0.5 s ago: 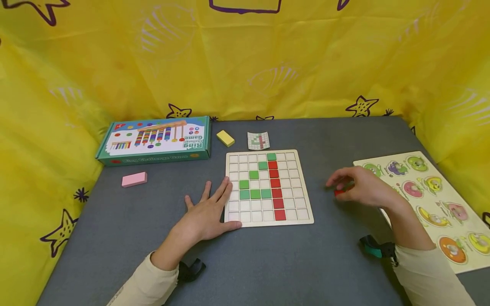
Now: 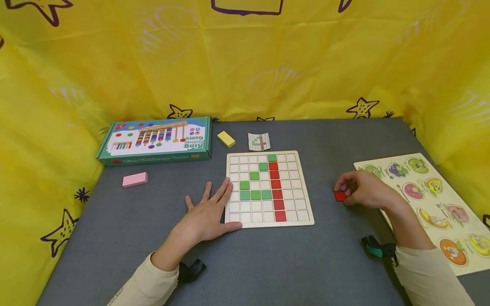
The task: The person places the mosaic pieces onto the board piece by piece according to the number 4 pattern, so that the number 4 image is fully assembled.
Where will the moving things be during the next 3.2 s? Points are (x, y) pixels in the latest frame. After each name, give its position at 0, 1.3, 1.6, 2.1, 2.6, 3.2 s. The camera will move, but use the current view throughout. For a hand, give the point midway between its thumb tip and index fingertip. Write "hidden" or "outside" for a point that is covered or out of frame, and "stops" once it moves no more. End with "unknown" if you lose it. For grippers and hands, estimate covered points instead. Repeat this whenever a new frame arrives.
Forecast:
red square mosaic tile: (340, 196) (323, 187) (312, 185) (295, 188) (288, 193) (288, 193)
right hand: (339, 200) (322, 190) (312, 187) (294, 192) (288, 195) (289, 196)

